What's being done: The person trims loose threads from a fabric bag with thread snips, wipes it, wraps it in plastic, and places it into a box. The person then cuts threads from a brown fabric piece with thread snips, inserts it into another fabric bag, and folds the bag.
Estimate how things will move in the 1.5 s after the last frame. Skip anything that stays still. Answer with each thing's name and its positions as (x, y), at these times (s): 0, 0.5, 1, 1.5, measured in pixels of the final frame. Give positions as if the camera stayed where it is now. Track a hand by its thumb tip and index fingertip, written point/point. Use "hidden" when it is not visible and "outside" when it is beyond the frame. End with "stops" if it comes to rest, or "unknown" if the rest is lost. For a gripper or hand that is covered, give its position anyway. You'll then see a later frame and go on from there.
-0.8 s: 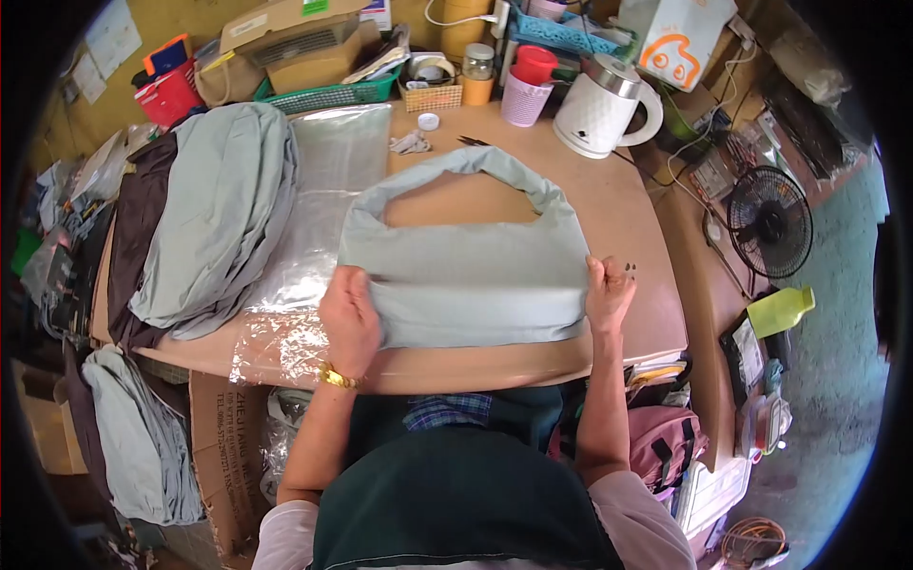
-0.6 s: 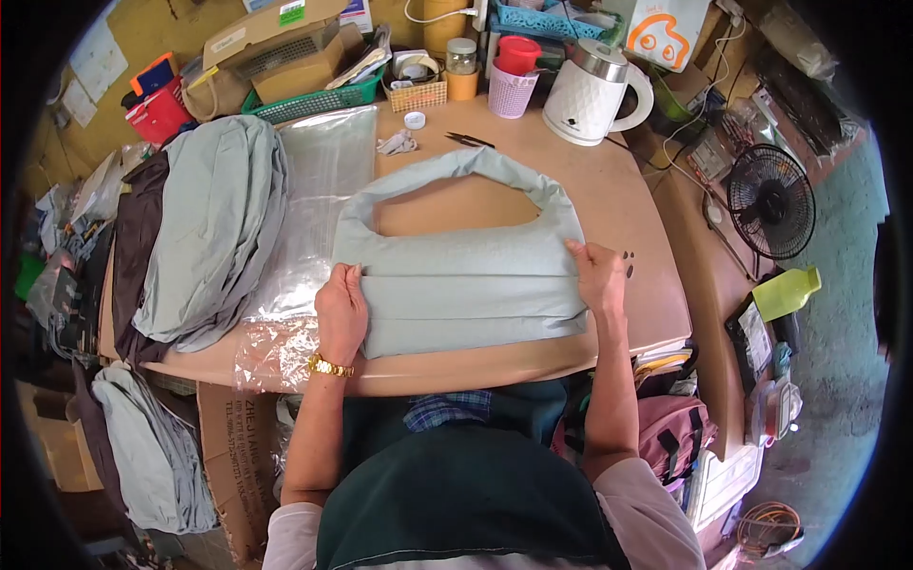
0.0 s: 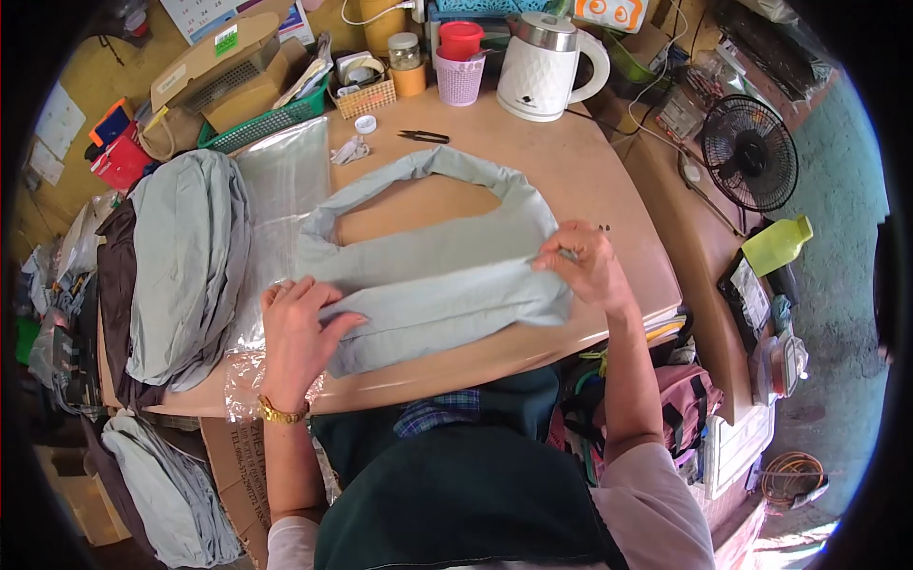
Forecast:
light grey fabric shoulder bag: (435, 278) (417, 270) (462, 265) (451, 280)
left hand: (371, 332)/(346, 288) (547, 251)/(528, 244) (455, 344)/(455, 306) (366, 344)/(369, 343)
right hand: (532, 270)/(538, 263) (537, 309)/(557, 284) (567, 309)/(565, 273) (564, 299)/(563, 297)

